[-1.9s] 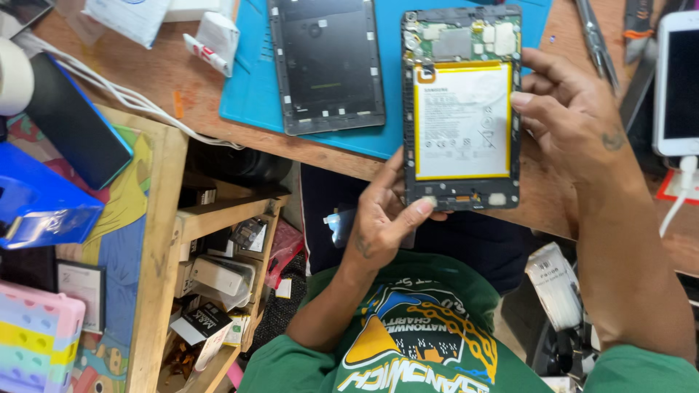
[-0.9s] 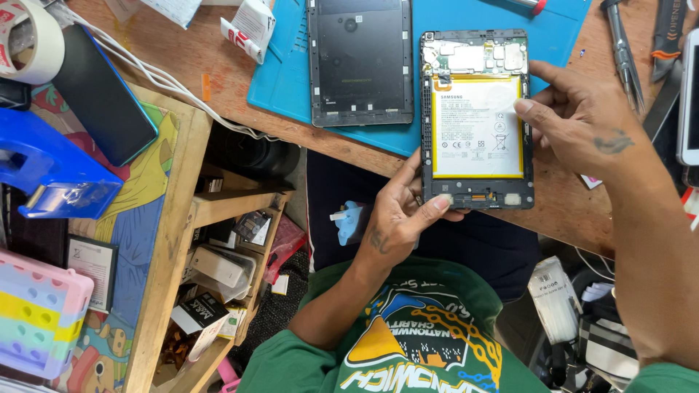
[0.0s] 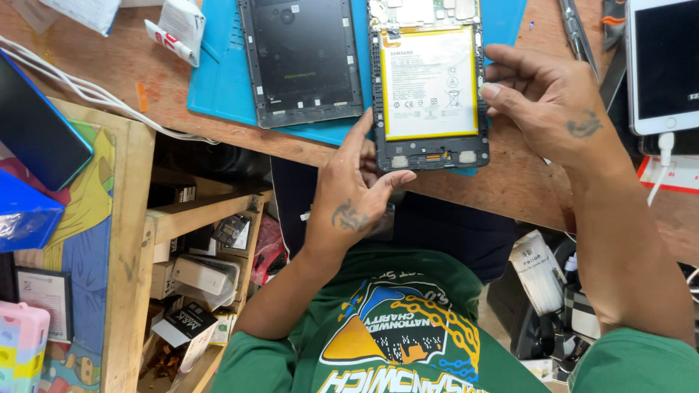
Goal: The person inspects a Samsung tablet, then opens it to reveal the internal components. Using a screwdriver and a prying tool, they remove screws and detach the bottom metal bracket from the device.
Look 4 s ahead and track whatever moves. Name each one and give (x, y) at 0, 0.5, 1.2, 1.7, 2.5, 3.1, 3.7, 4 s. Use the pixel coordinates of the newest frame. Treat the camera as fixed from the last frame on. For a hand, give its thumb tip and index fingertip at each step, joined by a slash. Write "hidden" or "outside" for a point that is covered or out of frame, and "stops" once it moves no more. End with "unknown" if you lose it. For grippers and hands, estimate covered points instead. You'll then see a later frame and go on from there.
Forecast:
white smartphone: (666, 61) (666, 61) (666, 61) (666, 61) (534, 58) (574, 61) outside outside
white phone charging cable: (660, 180) (660, 180) (660, 180) (660, 180) (569, 181) (619, 225) (662, 267) (665, 268)
left hand: (411, 175)/(369, 107) (408, 172)/(368, 111) (406, 166)/(368, 112) (403, 170)/(373, 119) (398, 166)/(383, 135) (400, 166)/(387, 136) (397, 167)/(385, 141) (398, 170)/(388, 136)
right hand: (487, 88)/(485, 52) (485, 95)/(490, 59) (447, 159)/(478, 54) (476, 118)/(498, 44) (545, 38)/(568, 11) (550, 88)/(624, 18) outside outside

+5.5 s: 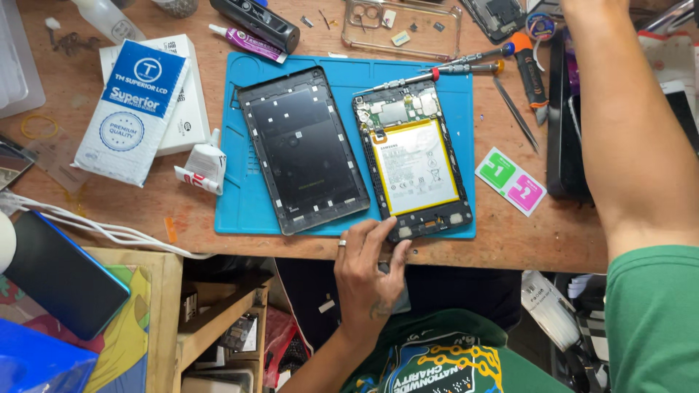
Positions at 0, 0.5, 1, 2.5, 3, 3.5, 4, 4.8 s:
blue-capped precision screwdriver: (477, 57) (477, 57) (477, 57) (477, 57) (477, 57) (477, 57) (462, 63) hidden

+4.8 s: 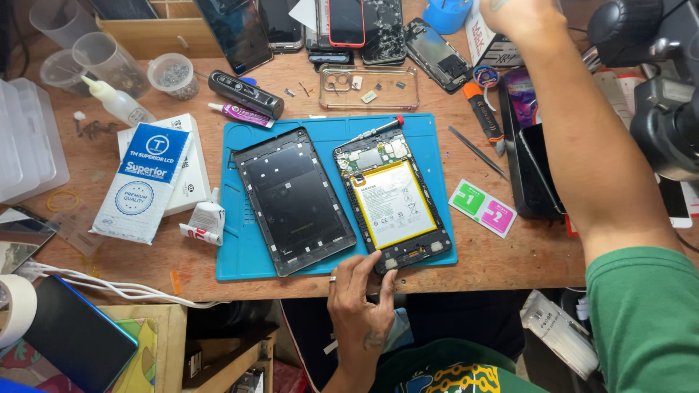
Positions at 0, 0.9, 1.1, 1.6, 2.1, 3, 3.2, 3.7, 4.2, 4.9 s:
red-capped precision screwdriver: (377, 130) (377, 130) (377, 130) (377, 130) (373, 140) (413, 236) (398, 240) (375, 240) (372, 243) (373, 250)
left hand: (394, 274)/(378, 255) (398, 274)/(381, 256) (397, 276)/(382, 257) (403, 285)/(385, 267) (406, 284)/(387, 266) (406, 283)/(368, 250) (404, 282)/(368, 252) (403, 281)/(367, 250) (404, 282)/(364, 249) (355, 272)/(347, 263)
right hand: (465, 22)/(472, 14) (453, 29)/(459, 21) (465, 50)/(471, 42) (473, 161)/(475, 145) (398, 132)/(392, 129) (412, 241)/(417, 210) (399, 244)/(398, 219) (372, 243)/(369, 217) (386, 256)/(362, 232) (382, 263)/(364, 239)

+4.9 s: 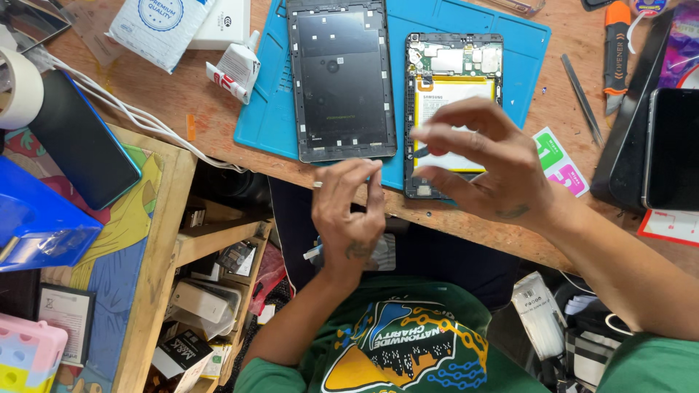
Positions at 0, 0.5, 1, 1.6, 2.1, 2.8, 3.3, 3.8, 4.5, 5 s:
red-capped precision screwdriver: (426, 150) (429, 144) (428, 144) (432, 140) (465, 146) (462, 164) (460, 169) (458, 188) (461, 171) (461, 166)
left hand: (383, 177)/(379, 163) (354, 164)/(357, 155) (393, 159)/(397, 141) (411, 174)/(406, 155) (416, 161)/(409, 157) (403, 164)/(400, 149) (429, 205)/(420, 177) (430, 207)/(418, 179) (424, 210)/(416, 179) (399, 222)/(395, 220)
right hand: (423, 173)/(419, 136) (428, 149)/(422, 119) (430, 157)/(432, 117) (437, 144)/(442, 104) (470, 152)/(483, 112) (465, 168)/(478, 135) (467, 175)/(464, 145) (437, 214)/(456, 177) (452, 179)/(472, 151) (465, 177)/(470, 149)

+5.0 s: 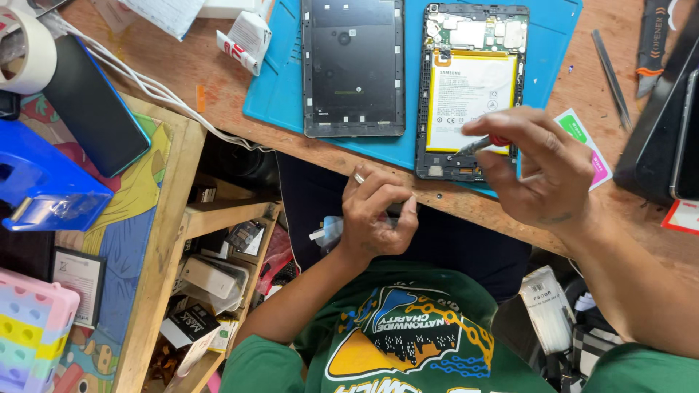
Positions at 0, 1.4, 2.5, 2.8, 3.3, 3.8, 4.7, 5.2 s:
red-capped precision screwdriver: (478, 145) (528, 131) (513, 171) (513, 170) (465, 172) (453, 169) (450, 176) hidden
left hand: (410, 200)/(406, 198) (399, 130)/(397, 123) (441, 186)/(436, 149) (439, 186)/(436, 149) (432, 185)/(429, 144) stops
right hand: (483, 155)/(490, 123) (516, 146)/(569, 97) (498, 180)/(535, 151) (498, 177)/(534, 149) (457, 174)/(480, 149) (438, 179)/(466, 148) (440, 187)/(466, 164) (437, 204)/(451, 169)

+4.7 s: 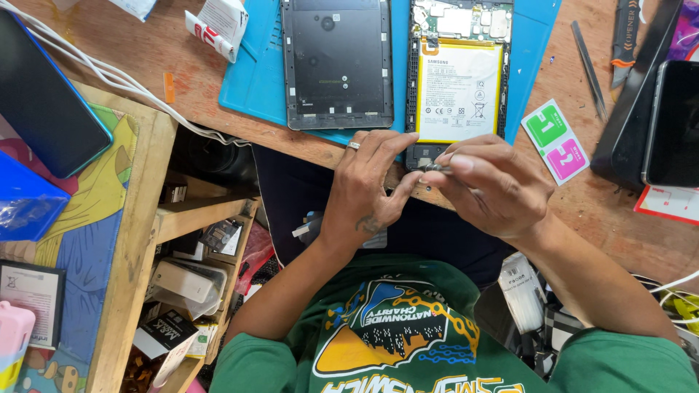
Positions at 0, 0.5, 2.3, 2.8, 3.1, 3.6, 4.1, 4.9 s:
red-capped precision screwdriver: (439, 168) hidden hidden hidden hidden hidden (452, 156) (503, 135)
right hand: (428, 179)/(457, 155) (426, 197)/(442, 160) (440, 161)/(457, 132) (440, 160)/(458, 132) (428, 176)/(453, 142) (442, 168)/(462, 143) (452, 164)/(476, 127) (504, 139)/(558, 101)

